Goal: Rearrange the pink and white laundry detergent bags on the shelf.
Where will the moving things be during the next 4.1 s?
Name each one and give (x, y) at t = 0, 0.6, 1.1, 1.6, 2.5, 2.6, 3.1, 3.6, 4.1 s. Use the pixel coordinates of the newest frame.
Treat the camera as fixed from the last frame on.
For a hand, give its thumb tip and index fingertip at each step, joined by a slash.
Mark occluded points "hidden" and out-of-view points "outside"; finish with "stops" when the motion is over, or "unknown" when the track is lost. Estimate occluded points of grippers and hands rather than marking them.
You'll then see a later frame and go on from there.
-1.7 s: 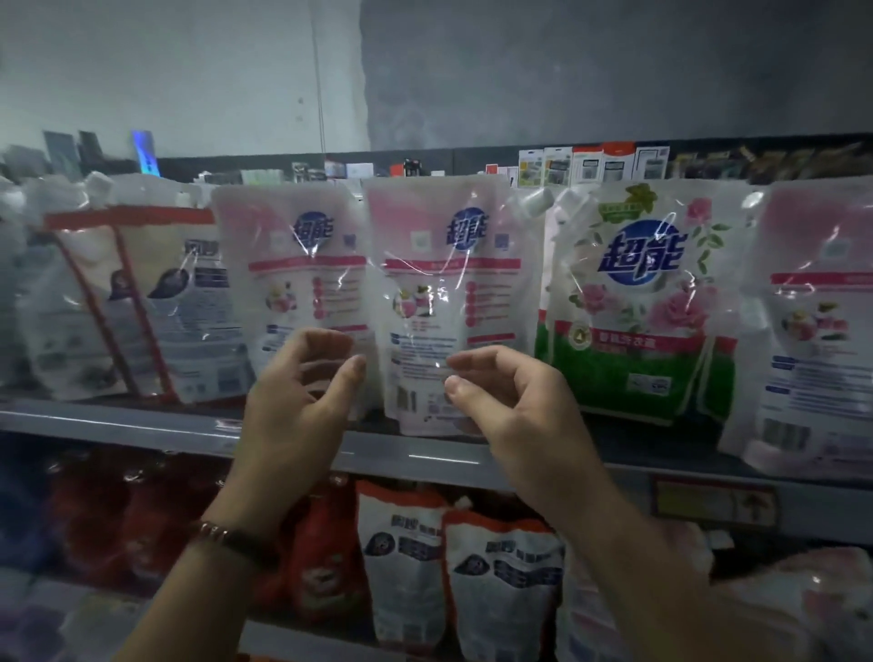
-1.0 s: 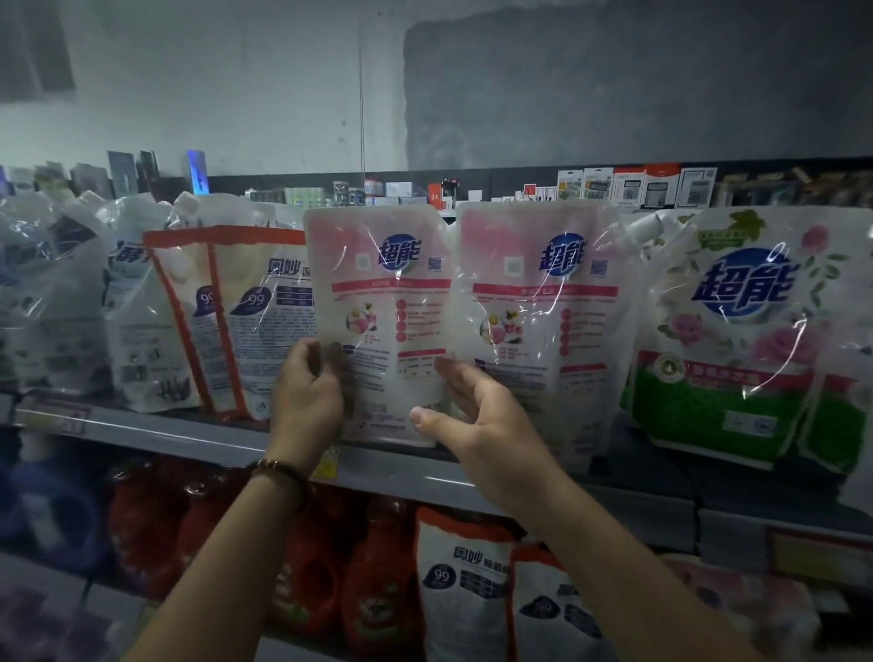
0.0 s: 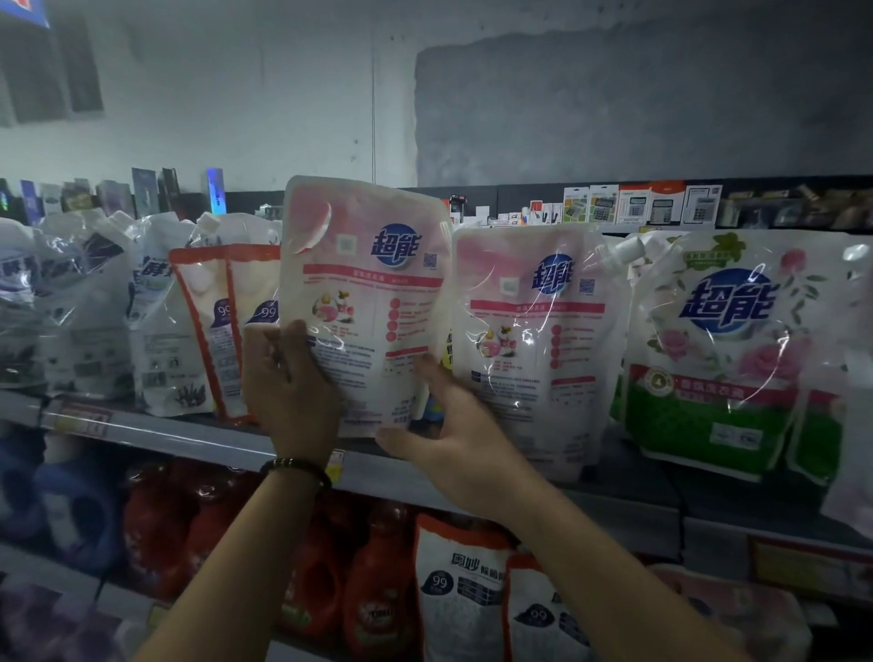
pink and white Chaoneng detergent pouch: (363, 308) (372, 293) (546, 297) (692, 317) (716, 363) stops
left hand: (292, 321)/(294, 348) (281, 316)/(286, 348) (460, 321)/(460, 351) (607, 339)/(614, 368) (678, 403)/(654, 384) (697, 433)/(659, 380) (680, 484)/(654, 383) (667, 479)/(635, 382) (671, 469)/(642, 403)
right hand: (383, 433)/(391, 367) (385, 442)/(452, 318) (551, 441)/(646, 326) (701, 453)/(816, 343) (734, 478)/(794, 393) (733, 479)/(789, 400) (748, 545)/(757, 495) (732, 546)/(745, 493) (734, 559)/(748, 499)

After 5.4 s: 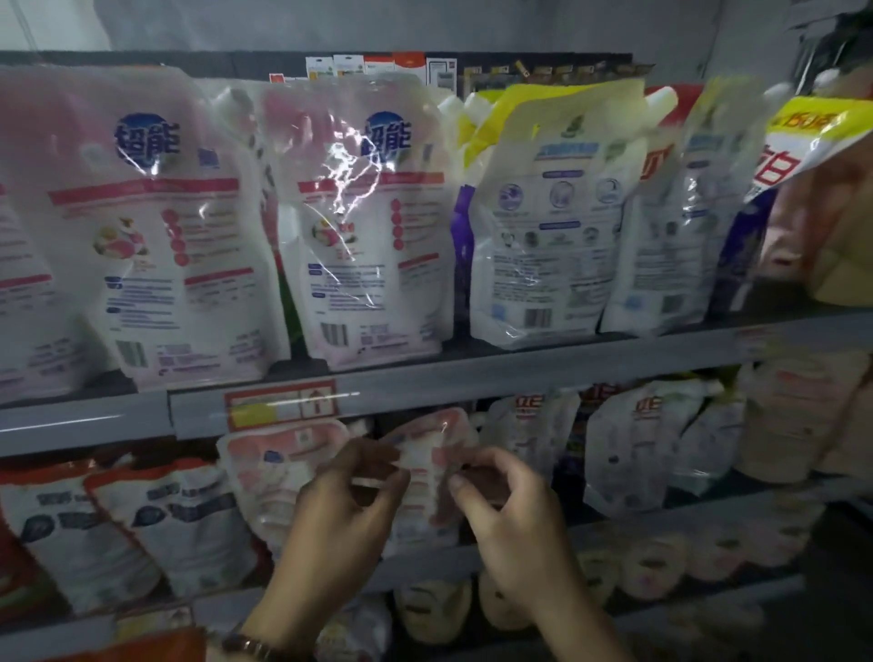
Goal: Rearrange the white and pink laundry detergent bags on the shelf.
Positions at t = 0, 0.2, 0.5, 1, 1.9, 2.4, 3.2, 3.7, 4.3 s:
pink and white Liby detergent pouch: (527, 437) (527, 437) (527, 437) (527, 437) (536, 449) (544, 462) (584, 472) (680, 432) (771, 356)
left hand: (404, 465)/(398, 456) (451, 489)/(447, 484) (487, 477)/(489, 474) (538, 441)/(520, 402) (529, 405)/(517, 409) (529, 410)/(525, 412) (574, 400)/(586, 398) (708, 318)/(710, 330) (823, 189)/(790, 211)
right hand: (454, 472)/(451, 462) (504, 478)/(504, 470) (549, 477)/(550, 467) (586, 467)/(586, 459) (633, 450)/(636, 446) (599, 438)/(594, 404) (632, 423)/(649, 394) (728, 350)/(726, 313) outside/(852, 240)

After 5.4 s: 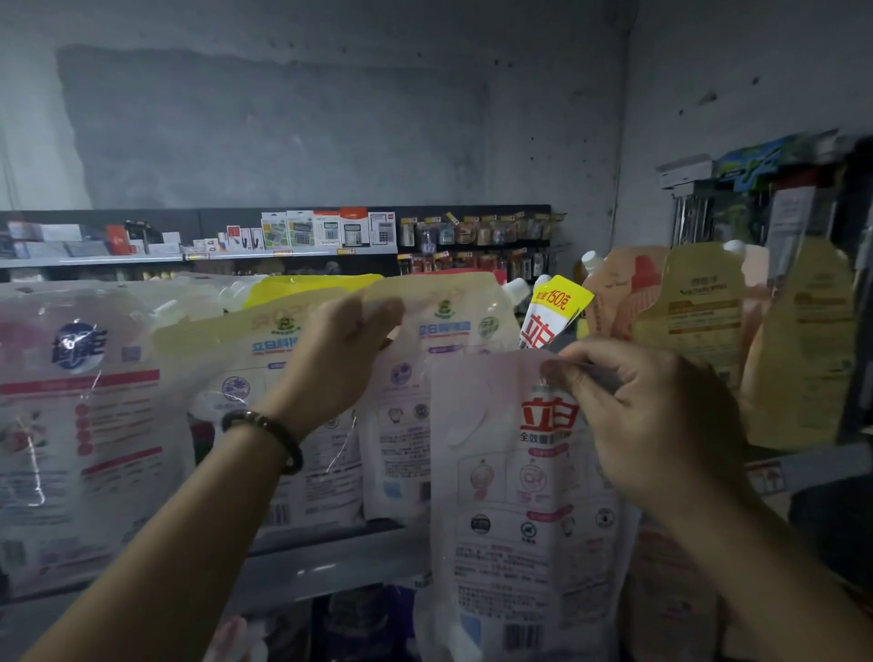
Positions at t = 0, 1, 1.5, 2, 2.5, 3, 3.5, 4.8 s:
pink and white Liby detergent pouch: (525, 508) (522, 502) (504, 521) (485, 542) (470, 624) (454, 647) (467, 649) (433, 646)
yellow-topped white Liby detergent pouch: (426, 382) (408, 357) (343, 471) (234, 661) outside outside outside outside
left hand: (394, 309)/(398, 333) (356, 217)/(370, 233) unknown
right hand: (549, 357)/(551, 367) (542, 351)/(535, 357) unknown

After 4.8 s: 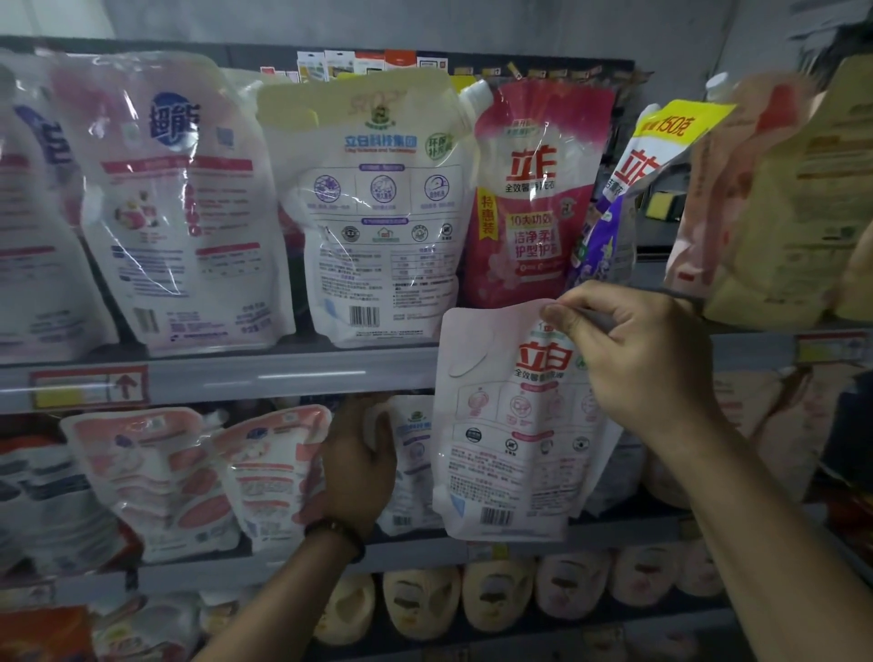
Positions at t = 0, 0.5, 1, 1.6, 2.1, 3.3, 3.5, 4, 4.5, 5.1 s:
pink and white Liby detergent pouch: (518, 423) (534, 377) (553, 218) (534, 180) (539, 202) (543, 195) stops
yellow-topped white Liby detergent pouch: (406, 464) (388, 452) stops
pink and white Liby detergent pouch: (536, 452) (536, 452) (536, 452) (536, 452) (536, 452) (536, 452) (536, 452) (536, 452) (536, 454) (555, 457)
left hand: (381, 411)/(388, 401) (474, 437)/(468, 418) (550, 363)/(501, 289) (523, 279)/(457, 219) (519, 301)/(457, 180) (520, 338)/(518, 320) (536, 414)/(539, 412) (522, 431)/(499, 379) (499, 402)/(498, 401) (540, 406)/(546, 406)
right hand: (549, 298)/(555, 311) (563, 222)/(565, 240) (608, 11)/(600, 51) outside/(586, 23) (570, 50)/(579, 76) (684, 170)/(681, 178) (672, 267)/(668, 274) (602, 437)/(604, 435) (552, 481)/(563, 440) (531, 478)/(555, 423)

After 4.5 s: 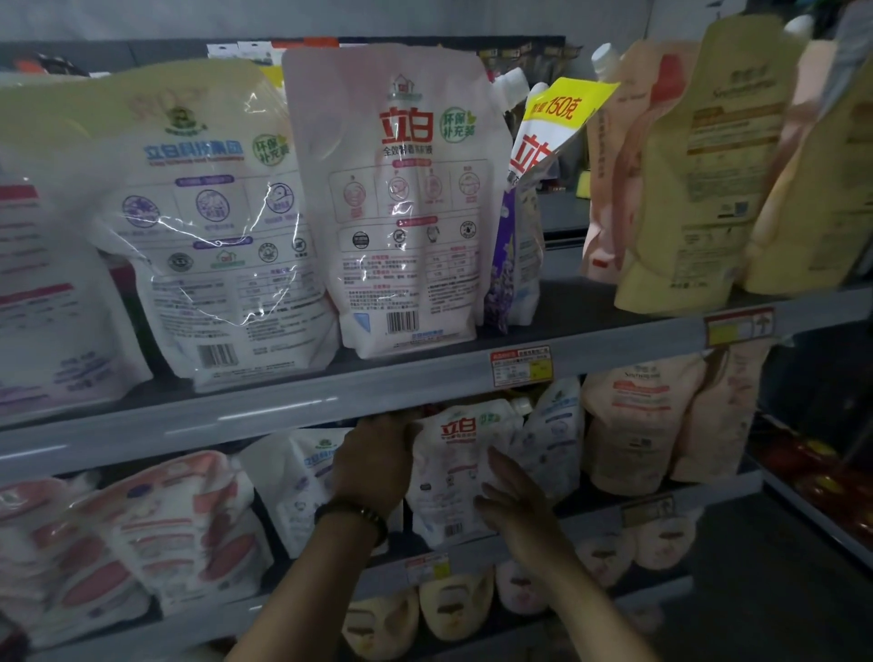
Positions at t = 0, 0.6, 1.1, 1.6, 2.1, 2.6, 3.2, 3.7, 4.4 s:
pink and white Liby detergent pouch: (457, 471) (472, 475) (480, 522) (562, 517) (675, 451) (757, 189) (631, 200) (607, 208) (592, 204)
yellow-topped white and purple Liby detergent pouch: (520, 218) (520, 218) (520, 218) (520, 218) (520, 218) hidden hidden hidden (541, 212)
left hand: (413, 419)/(416, 416) (448, 424)/(458, 421) (456, 435)/(470, 447) (531, 419)/(527, 445) (648, 311)/(639, 348) outside/(796, 2) (667, 12)/(669, 49) (608, 34)/(594, 44) (555, 137)/(523, 180)
right hand: (475, 497)/(488, 449) (450, 499)/(477, 433) (441, 559)/(487, 456) (490, 564)/(562, 453) unknown

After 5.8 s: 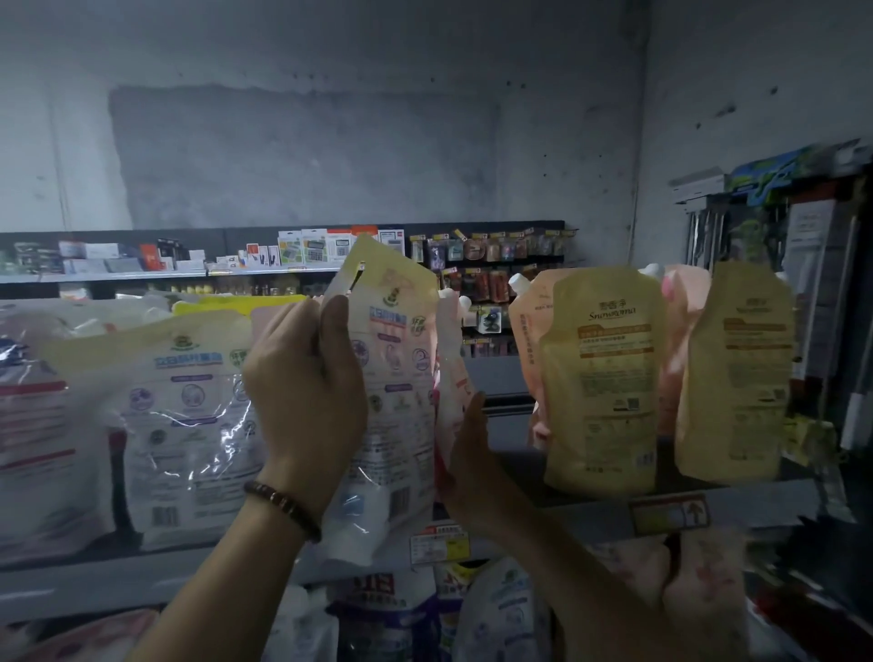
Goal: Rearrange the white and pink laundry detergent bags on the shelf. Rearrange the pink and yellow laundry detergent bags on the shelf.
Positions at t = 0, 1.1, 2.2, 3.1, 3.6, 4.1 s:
yellow-topped white and purple Liby detergent pouch: (382, 396) (329, 511) (354, 660) outside outside (374, 661)
left hand: (329, 298)/(328, 356) (217, 420)/(213, 495) (281, 604)/(294, 622) (317, 646)/outside (323, 655)/(321, 654) outside
right hand: (402, 461)/(469, 385) (413, 459)/(406, 466) (432, 596)/(435, 632) (443, 647)/outside outside outside

